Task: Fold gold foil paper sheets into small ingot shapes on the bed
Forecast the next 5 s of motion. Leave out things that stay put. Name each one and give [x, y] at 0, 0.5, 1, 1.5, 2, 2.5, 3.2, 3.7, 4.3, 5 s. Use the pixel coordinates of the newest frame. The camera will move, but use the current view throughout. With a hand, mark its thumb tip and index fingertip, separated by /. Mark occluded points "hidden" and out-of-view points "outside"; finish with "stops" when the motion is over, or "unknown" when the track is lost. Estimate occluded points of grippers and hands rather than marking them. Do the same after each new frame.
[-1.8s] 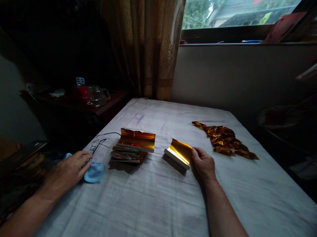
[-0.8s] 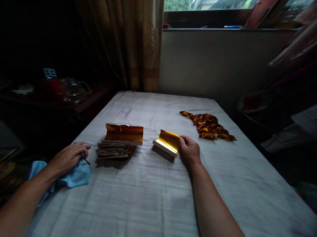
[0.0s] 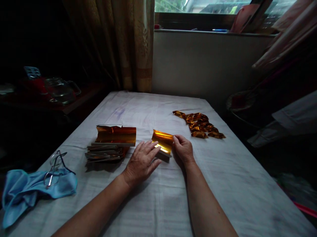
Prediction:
gold foil paper sheet: [162, 142] [170, 129] [156, 157] [162, 166] [160, 162] [161, 162] [161, 162] [158, 164] [160, 164] [154, 190]
left hand: [159, 160]/[160, 151] [154, 157]/[155, 157] [143, 153]/[149, 141] [157, 172]/[162, 165] [152, 167]/[148, 146] [164, 181]/[164, 164] [162, 180]/[164, 164] [151, 161]/[151, 151] [149, 159]/[150, 154] [143, 182]/[144, 175]
right hand: [173, 136]/[171, 137] [186, 127]/[182, 126] [169, 173]/[163, 169] [176, 177]/[170, 176] [172, 157]/[170, 161] [170, 155]/[169, 154] [167, 156]/[168, 154] [167, 158]/[167, 156] [168, 158]/[168, 154] [167, 181]/[165, 175]

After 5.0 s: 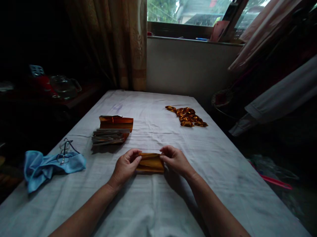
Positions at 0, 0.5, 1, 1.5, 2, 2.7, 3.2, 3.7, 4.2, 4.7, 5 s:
gold foil paper sheet: [150, 163] [150, 170] [153, 170] [155, 168] [155, 168] [153, 164] [153, 159] stops
left hand: [141, 156]/[142, 153] [138, 163]/[141, 152] [140, 166]/[144, 158] [158, 190]/[159, 171] [157, 189]/[159, 171] [151, 175]/[159, 167] [153, 171]/[158, 162] [152, 170]/[159, 160] [152, 171]/[159, 161] stops
right hand: [161, 156]/[159, 153] [163, 164]/[161, 159] [163, 163]/[161, 157] [163, 161]/[161, 157] [163, 160]/[161, 156] [161, 155]/[159, 151] [162, 152]/[160, 147] stops

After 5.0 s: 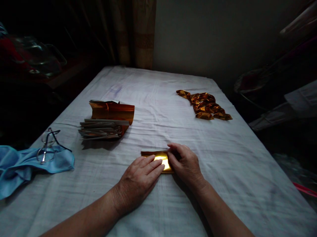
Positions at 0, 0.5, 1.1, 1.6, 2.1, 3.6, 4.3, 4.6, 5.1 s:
left hand: [159, 176]/[166, 167] [158, 176]/[165, 165] [157, 175]/[164, 166] [153, 171]/[158, 170] [148, 170]/[150, 174] [148, 171]/[150, 174] [160, 192]/[164, 172] [142, 191]/[148, 172] [140, 185]/[144, 174]
right hand: [171, 151]/[167, 146] [171, 151]/[167, 146] [173, 153]/[167, 151] [166, 163]/[164, 166] [163, 163]/[163, 164] [151, 179]/[154, 156] [158, 185]/[161, 158] [157, 186]/[162, 158] [148, 179]/[149, 156]

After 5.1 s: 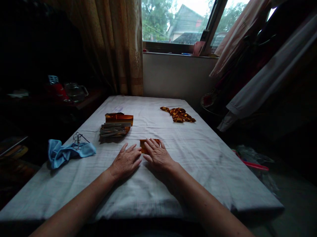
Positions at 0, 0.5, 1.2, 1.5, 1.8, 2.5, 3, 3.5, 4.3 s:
left hand: [140, 160]/[142, 156] [143, 156]/[143, 155] [150, 156]/[149, 144] [149, 151]/[149, 148] [147, 147]/[144, 151] [144, 145]/[141, 148] [143, 146]/[141, 147] [143, 148]/[142, 149] [153, 162]/[152, 151]
right hand: [145, 155]/[145, 143] [152, 156]/[153, 145] [154, 153]/[155, 153] [155, 150]/[154, 151] [156, 148]/[156, 150] [157, 146]/[159, 150] [158, 146]/[160, 149] [157, 146]/[156, 148] [157, 146]/[156, 147]

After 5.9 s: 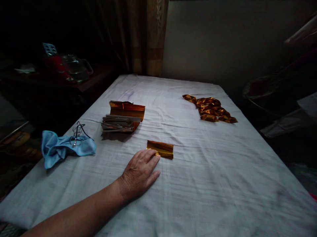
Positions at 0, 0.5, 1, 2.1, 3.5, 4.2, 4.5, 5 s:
left hand: [157, 171]/[159, 158] [156, 166]/[159, 156] [157, 166]/[159, 155] [148, 155]/[144, 151] [152, 147]/[151, 142] [154, 148]/[152, 143] [154, 148]/[152, 137] [152, 141]/[153, 137]

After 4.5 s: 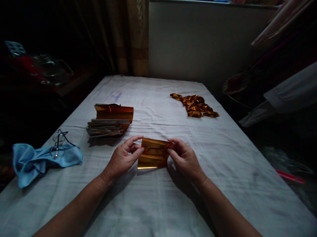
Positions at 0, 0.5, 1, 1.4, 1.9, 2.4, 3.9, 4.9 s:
gold foil paper sheet: [153, 153] [149, 156] [149, 160] [151, 159] [163, 143] [155, 148] [143, 148] [145, 145]
left hand: [145, 149]/[143, 138] [143, 142]/[143, 138] [148, 142]/[152, 136] [155, 142]/[160, 137] [150, 138]/[153, 138] [140, 145]/[144, 145] [137, 159]/[139, 158] [140, 158]/[143, 149]
right hand: [168, 149]/[166, 142] [163, 159]/[159, 145] [169, 154]/[163, 142] [171, 153]/[163, 143] [171, 149]/[178, 133] [166, 155]/[163, 141] [152, 161]/[149, 150] [154, 143]/[154, 147]

